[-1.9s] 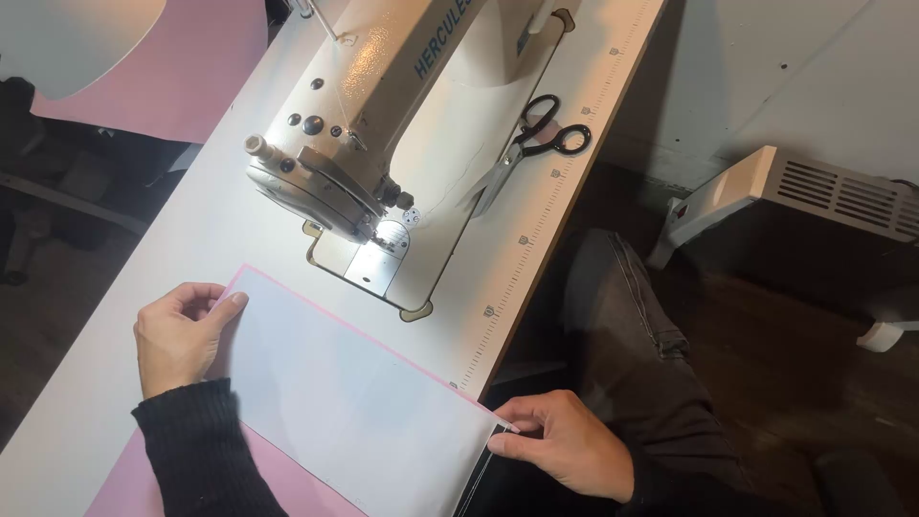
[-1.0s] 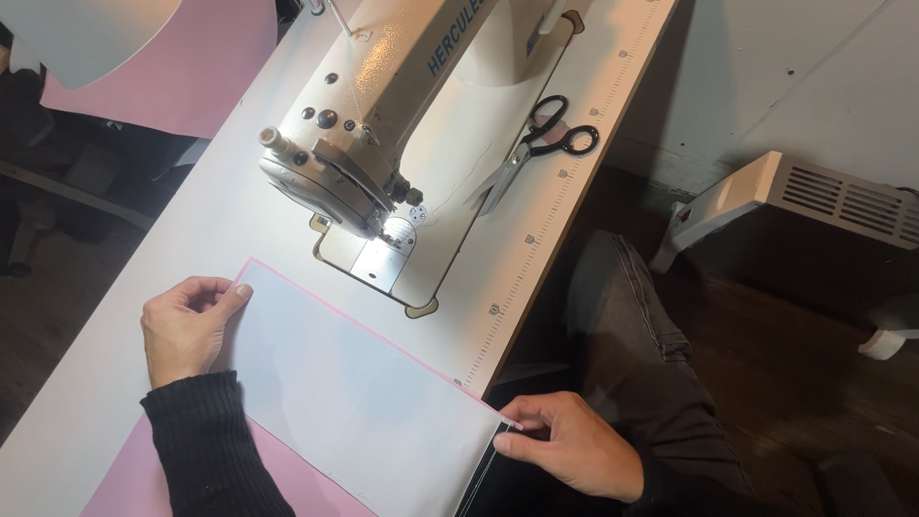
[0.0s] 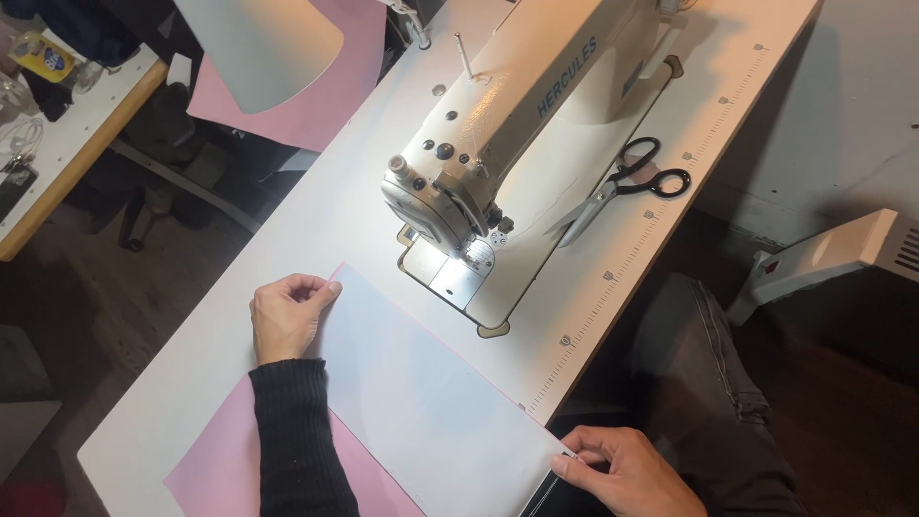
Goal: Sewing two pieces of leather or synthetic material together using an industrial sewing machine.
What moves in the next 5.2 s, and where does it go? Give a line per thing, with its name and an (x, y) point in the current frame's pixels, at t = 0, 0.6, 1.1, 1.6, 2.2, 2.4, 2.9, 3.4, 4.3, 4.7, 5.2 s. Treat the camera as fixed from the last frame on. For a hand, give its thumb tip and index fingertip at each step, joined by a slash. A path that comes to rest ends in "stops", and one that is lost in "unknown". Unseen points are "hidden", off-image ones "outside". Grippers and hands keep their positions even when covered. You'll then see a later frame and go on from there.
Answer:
white and black leather strip: (424, 409) (432, 410) (472, 433) (502, 415) (502, 406) (509, 405) (527, 409) (526, 412) (522, 414) (525, 411) (517, 400)
pink leather sheet: (251, 460) (258, 461) (278, 515) (337, 514) outside outside outside outside outside outside (379, 490)
left hand: (336, 290)/(326, 293) (341, 290)/(332, 295) (373, 304)/(365, 306) (425, 310)/(418, 318) (433, 306)/(425, 315) (440, 309)/(429, 316) (452, 310)/(442, 319) (450, 313)/(443, 320) (449, 313)/(440, 320) (423, 295)/(416, 299) (398, 279)/(389, 278)
right hand: (556, 460)/(559, 468) (564, 460)/(566, 468) (601, 476)/(587, 467) (589, 411)/(594, 433) (594, 417)/(597, 424) (599, 417)/(603, 423) (581, 386)/(579, 405) (583, 401)/(580, 408) (581, 402)/(578, 411) (620, 420)/(614, 427) (675, 460)/(643, 444)

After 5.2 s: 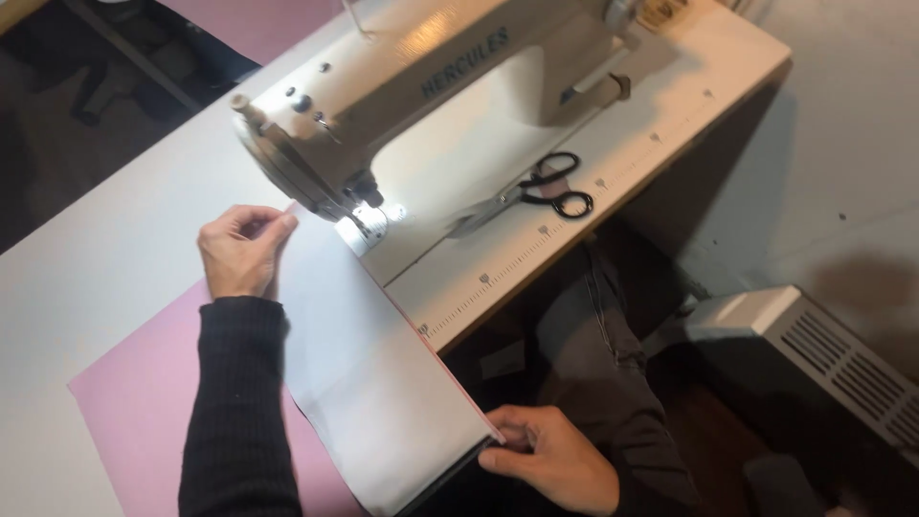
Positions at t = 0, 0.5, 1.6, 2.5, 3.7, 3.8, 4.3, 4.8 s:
white and black leather strip: (366, 366) (371, 353) (353, 353) (392, 380) (399, 377) (398, 376) (396, 374) (403, 370)
pink leather sheet: (187, 416) (197, 398) (166, 420) (204, 444) (215, 457) (214, 455) (214, 455) (220, 448)
left hand: (292, 219)/(284, 216) (291, 214)/(282, 212) (281, 214)/(274, 214) (339, 255)/(331, 261) (364, 259)/(350, 264) stops
right hand: (484, 457)/(469, 436) (485, 437)/(471, 427) (426, 359)/(427, 376) unknown

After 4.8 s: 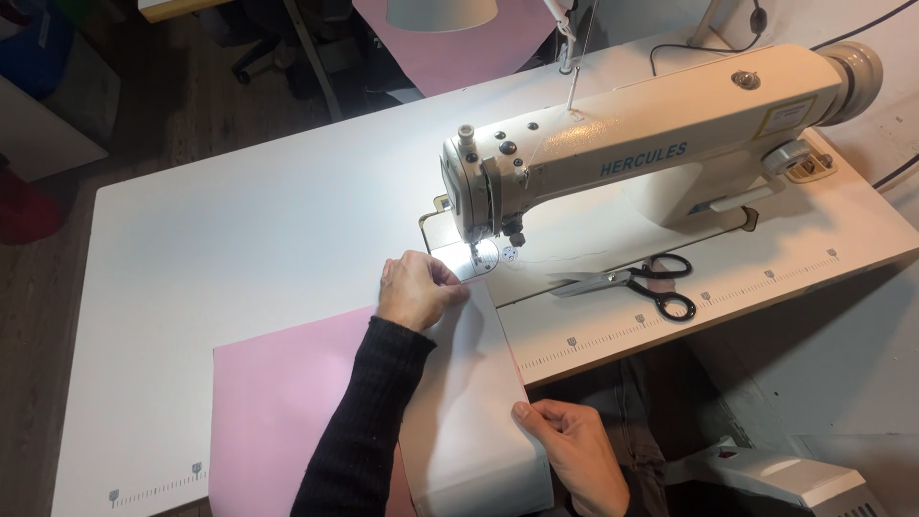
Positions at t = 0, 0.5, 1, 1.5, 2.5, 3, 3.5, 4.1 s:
white and black leather strip: (468, 409) (460, 378) (464, 381) (459, 385) (456, 394) (464, 412) (478, 413) (479, 403)
pink leather sheet: (292, 416) (288, 372) (288, 396) (287, 402) (288, 400) (291, 410) (297, 414) (302, 413)
left hand: (463, 294)/(453, 297) (463, 273)/(452, 280) stops
right hand: (518, 403)/(511, 426) (516, 391)/(513, 409) (522, 393)/(520, 409) (516, 392)/(516, 407) (515, 416)/(508, 428) (522, 435)/(512, 449) (545, 436)/(539, 447) (552, 432)/(547, 438)

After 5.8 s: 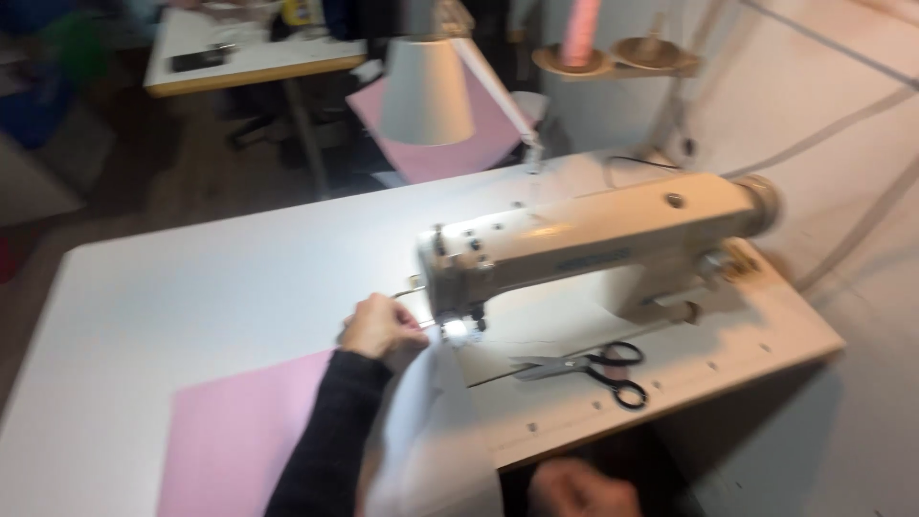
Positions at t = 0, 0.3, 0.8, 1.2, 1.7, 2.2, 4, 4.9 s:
pink leather sheet: (251, 442) (251, 439) (253, 476) (255, 477) (255, 475) (262, 479) hidden hidden

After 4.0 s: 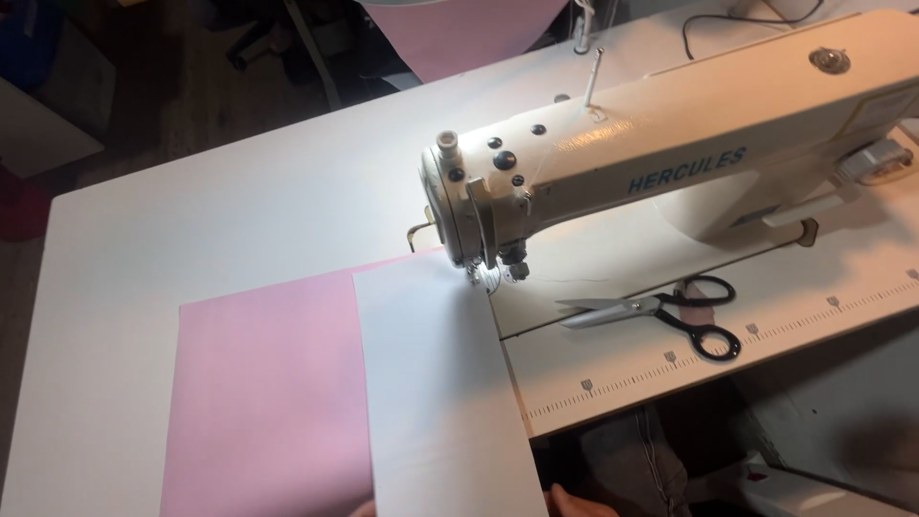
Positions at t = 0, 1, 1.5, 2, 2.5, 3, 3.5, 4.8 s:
white and black leather strip: hidden hidden (439, 418) (450, 419) (453, 432) (455, 432) (453, 438) (446, 396)
pink leather sheet: hidden hidden (273, 406) (280, 413) (277, 433) (277, 427) (274, 430) (272, 397)

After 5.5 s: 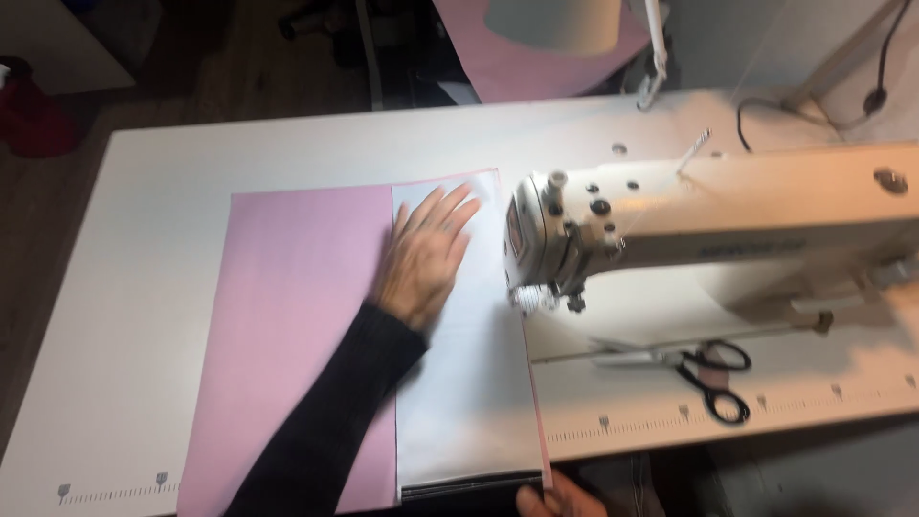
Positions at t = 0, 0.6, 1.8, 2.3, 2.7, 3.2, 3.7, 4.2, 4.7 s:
white and black leather strip: (462, 359) (454, 354) (458, 356) (458, 342) (458, 320) (452, 307) stops
pink leather sheet: (304, 342) (298, 335) (301, 333) (305, 320) (307, 288) (301, 267) (297, 245) (297, 254) (297, 253)
left hand: (466, 247)/(471, 211) (364, 366)/(360, 307) (370, 369)/(363, 310) (363, 347)/(362, 293) (362, 313)/(364, 264) (354, 287)/(355, 243) (354, 269)/(356, 228) (485, 359)/(492, 330) (495, 359)/(505, 325)
right hand: (542, 477)/(535, 470) (533, 496)/(535, 513) (528, 492)/outside (538, 476)/(542, 501) (537, 474)/(541, 495) (538, 469)/(537, 486) (538, 467)/(535, 477) (536, 465)/(530, 462) (543, 466)/(534, 471)

